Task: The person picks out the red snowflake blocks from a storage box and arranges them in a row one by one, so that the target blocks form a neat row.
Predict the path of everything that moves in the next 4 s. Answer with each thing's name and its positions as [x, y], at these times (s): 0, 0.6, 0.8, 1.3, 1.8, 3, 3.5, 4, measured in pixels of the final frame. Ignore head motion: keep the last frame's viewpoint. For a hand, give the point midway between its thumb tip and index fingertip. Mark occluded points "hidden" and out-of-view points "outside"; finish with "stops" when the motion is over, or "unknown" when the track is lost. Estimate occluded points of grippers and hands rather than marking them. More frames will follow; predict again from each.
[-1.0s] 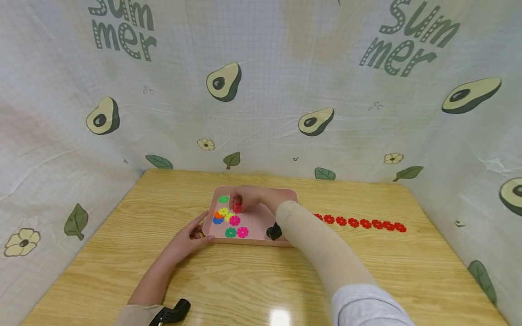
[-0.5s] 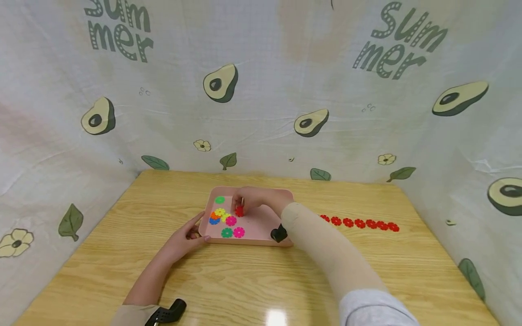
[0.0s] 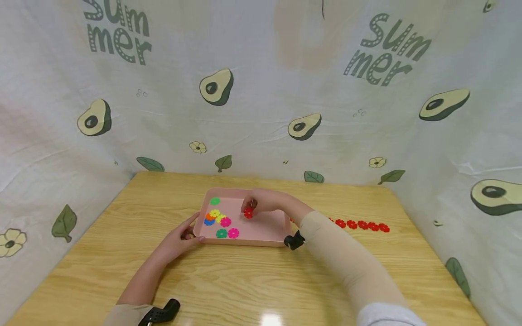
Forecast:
red snowflake block: [248, 213] [270, 214] [278, 215] [299, 214] [322, 214] [363, 220] [375, 224] [386, 224]
right hand: [247, 217] [271, 217] [279, 218] [302, 215] [325, 216] [366, 220] [382, 224] [393, 225]

